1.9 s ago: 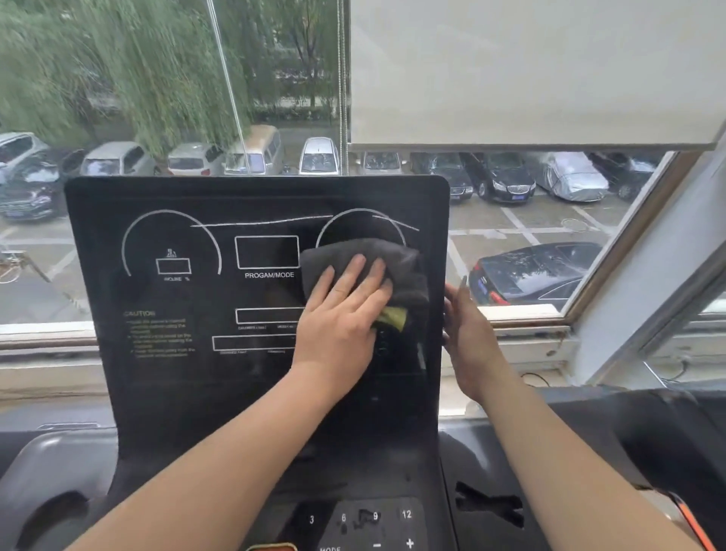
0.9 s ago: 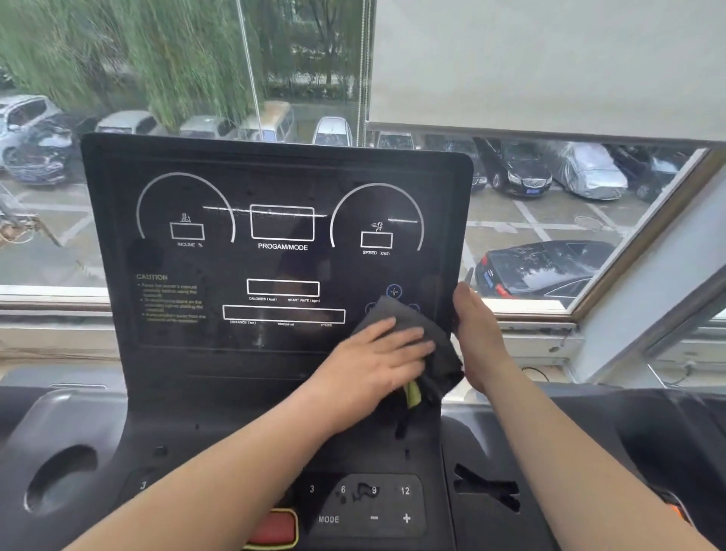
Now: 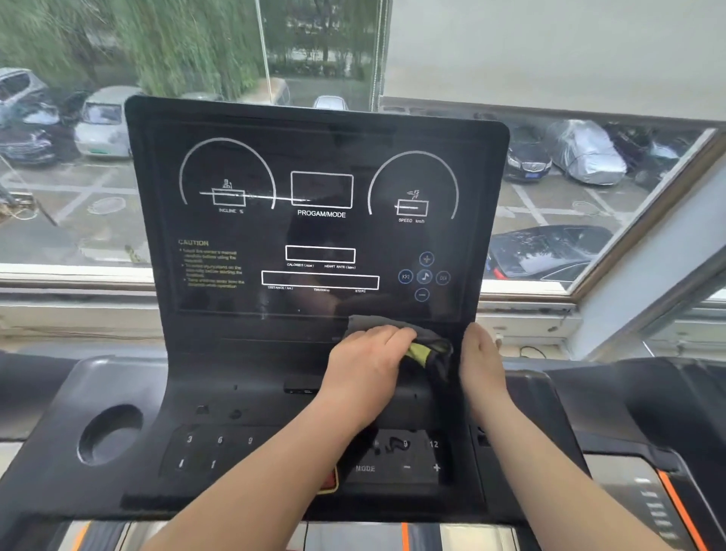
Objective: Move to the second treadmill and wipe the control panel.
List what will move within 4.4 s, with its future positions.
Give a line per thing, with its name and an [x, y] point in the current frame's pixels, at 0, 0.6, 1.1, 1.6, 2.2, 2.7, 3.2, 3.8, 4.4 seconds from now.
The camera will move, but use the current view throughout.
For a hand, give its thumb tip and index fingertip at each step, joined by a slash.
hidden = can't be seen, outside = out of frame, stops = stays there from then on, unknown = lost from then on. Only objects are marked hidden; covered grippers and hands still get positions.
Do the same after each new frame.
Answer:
dark gray and yellow-green cleaning cloth: [403, 344] [301, 348] [301, 349] [220, 277] [345, 300] [330, 300] [339, 277] [348, 274] [280, 267]
left hand: [387, 359]/[406, 342] [290, 366]/[304, 338] [283, 368]/[308, 342] [222, 322]/[239, 283] [338, 338]/[364, 310] [183, 348]/[174, 320] [169, 353]/[174, 324] [165, 354]/[174, 323] [161, 358]/[177, 329]
right hand: [476, 327]/[453, 335] [471, 327]/[459, 327] [468, 325]/[462, 319] [315, 324]/[297, 313] [364, 328]/[351, 310] [294, 323]/[326, 298] [318, 286]/[346, 283] [331, 283]/[360, 286] [262, 283]/[281, 266]

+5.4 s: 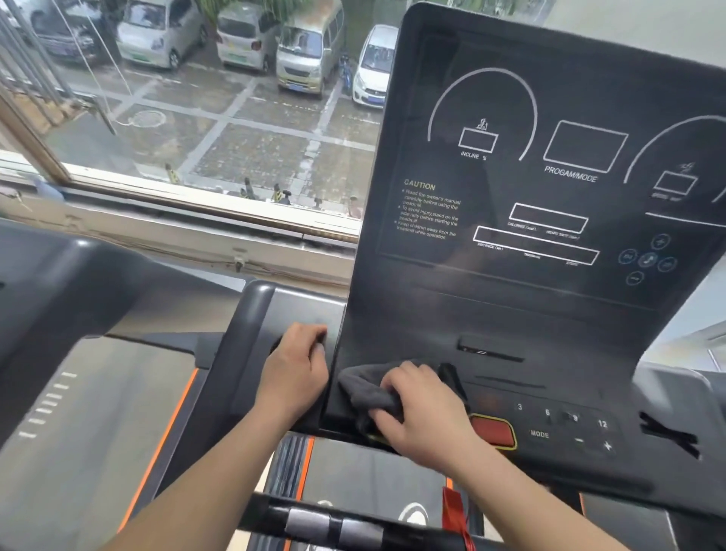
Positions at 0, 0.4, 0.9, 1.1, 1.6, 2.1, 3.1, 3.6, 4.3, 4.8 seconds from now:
dark gray and yellow-green cleaning cloth: [391, 395] [393, 357] [385, 358] [382, 406] [385, 404] [384, 382] [519, 414] [591, 429] [600, 378] [621, 370]
left hand: [318, 347]/[326, 332] [316, 346]/[327, 331] [316, 348]/[327, 333] [317, 349]/[326, 332] [328, 343]/[328, 336] [326, 348]/[328, 338] [369, 360]/[377, 353] [520, 391]/[531, 390] [544, 396]/[560, 394] [562, 430]/[580, 428]
right hand: [372, 408]/[385, 396] [365, 353]/[381, 350] [359, 345]/[380, 340] [361, 408]/[380, 405] [363, 408]/[383, 407] [364, 381]/[378, 366] [503, 398]/[516, 391] [576, 422]/[586, 416] [564, 373]/[578, 368] [590, 376]/[611, 371]

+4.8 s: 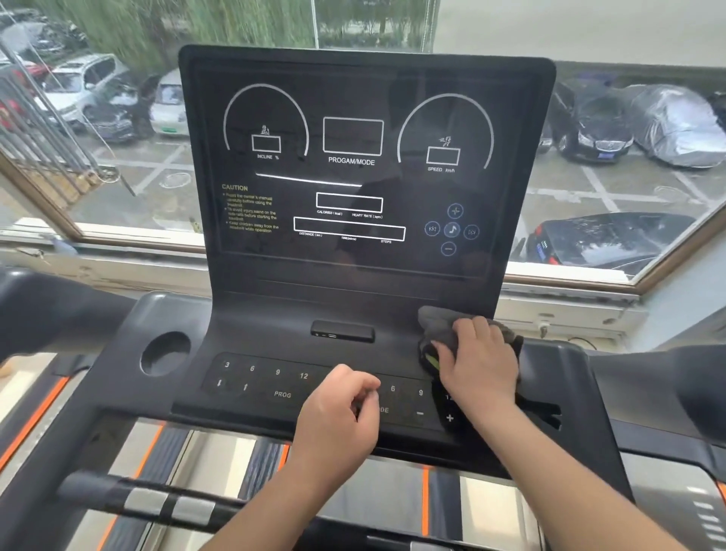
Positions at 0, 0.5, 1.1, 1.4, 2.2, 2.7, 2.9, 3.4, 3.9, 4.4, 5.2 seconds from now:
dark gray and yellow-green cleaning cloth: [465, 341] [437, 407] [441, 438] [459, 423] [469, 360] [460, 465] [426, 483] [236, 510] [273, 335] [340, 391] [206, 490]
left hand: [369, 395]/[380, 391] [399, 451]/[407, 448] [442, 477]/[450, 420] [451, 476]/[466, 432] [462, 371]/[472, 353] [463, 470]/[457, 452] [423, 498]/[422, 492] [242, 451]/[274, 484] [272, 360]/[273, 352] [314, 375]/[339, 374] [201, 468]/[211, 465]
right hand: [436, 350]/[456, 343] [418, 395]/[437, 389] [437, 417]/[424, 401] [505, 363]/[499, 351] [510, 369]/[490, 346] [501, 385]/[495, 366] [472, 415]/[474, 388] [278, 449]/[272, 475] [350, 426]/[344, 421] [376, 432]/[367, 432] [269, 450]/[268, 455]

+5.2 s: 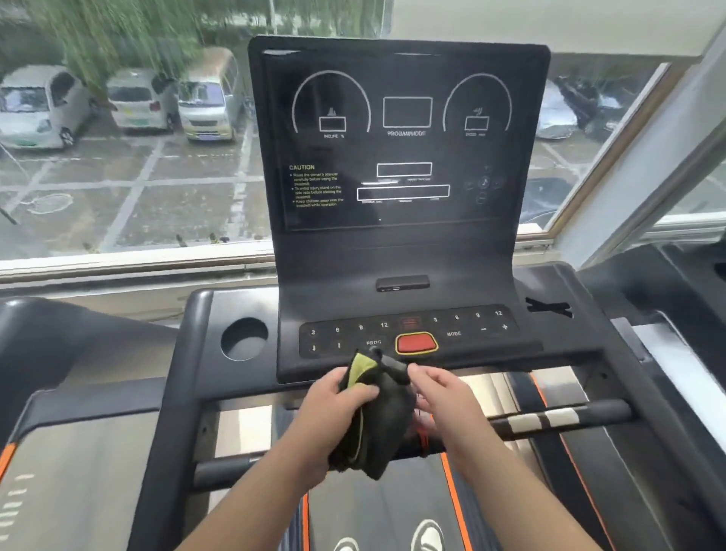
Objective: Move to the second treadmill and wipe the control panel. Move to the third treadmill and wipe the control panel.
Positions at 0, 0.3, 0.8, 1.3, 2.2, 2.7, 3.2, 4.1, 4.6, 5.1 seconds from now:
dark gray and yellow-green cleaning cloth: [374, 411] [526, 481] outside hidden hidden outside outside outside outside outside
left hand: [374, 391]/[378, 388] [501, 428]/[529, 456] outside unknown
right hand: [411, 369]/[403, 378] [561, 449]/[533, 441] outside unknown

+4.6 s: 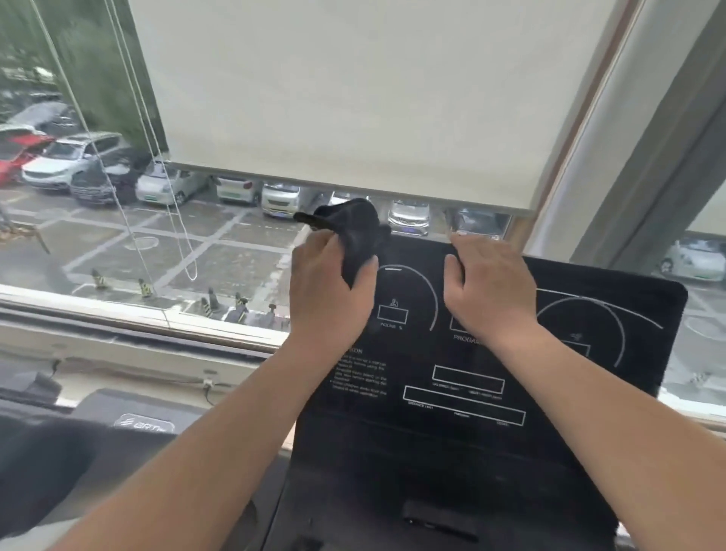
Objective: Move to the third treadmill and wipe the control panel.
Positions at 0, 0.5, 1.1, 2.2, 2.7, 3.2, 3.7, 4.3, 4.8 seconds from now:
dark gray and yellow-green cleaning cloth: [349, 236] [382, 306] [378, 348] [378, 377] [383, 368] [399, 345] [456, 350] [464, 319] [464, 346]
left hand: [373, 256]/[361, 247] [388, 347]/[393, 293] [375, 389]/[407, 344] [362, 403]/[406, 382] [368, 393]/[410, 376] [380, 374]/[429, 352] [439, 391]/[490, 359] [449, 346]/[500, 320] [440, 367]/[491, 354]
right hand: [451, 259]/[453, 244] [449, 256]/[455, 241] [449, 259]/[456, 241] [451, 261]/[456, 240] [454, 263]/[456, 242] [507, 262]/[509, 254] [534, 276]/[529, 257] [541, 272]/[527, 255] [544, 273]/[529, 253]

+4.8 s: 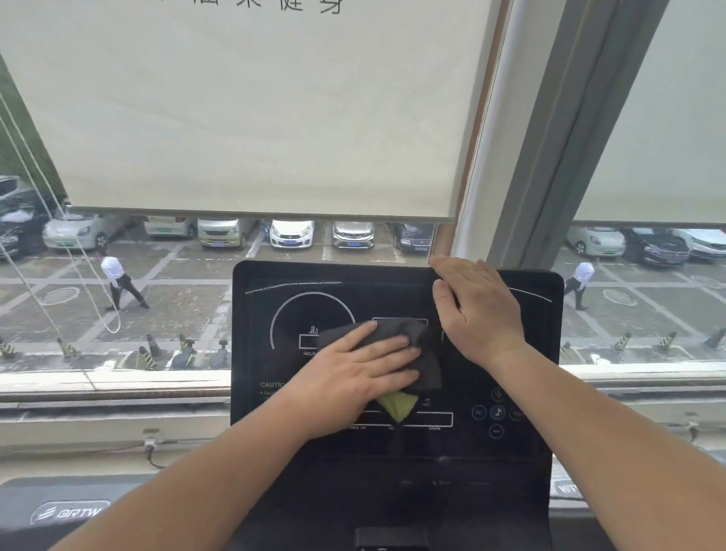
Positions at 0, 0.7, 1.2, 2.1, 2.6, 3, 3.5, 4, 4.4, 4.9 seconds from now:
dark gray and yellow-green cleaning cloth: [386, 361] [405, 291] [466, 289] [532, 366] [530, 419] [513, 380] [488, 450] [489, 436] [452, 454] [502, 336]
left hand: [366, 386]/[411, 364] [399, 337]/[429, 285] [454, 329]/[494, 286] [515, 382]/[555, 368] [516, 442]/[554, 432] [504, 415]/[536, 376] [491, 481]/[508, 465] [495, 469]/[512, 448] [455, 493]/[469, 474] [477, 362]/[501, 337]
right hand: [442, 282]/[431, 264] [543, 282]/[529, 267] [557, 290]/[537, 270] [577, 273]/[541, 270] [558, 284]/[536, 268] [557, 358]/[524, 369] [554, 408]/[519, 413] [548, 411]/[521, 414] [559, 410]/[524, 403] [555, 410]/[525, 402]

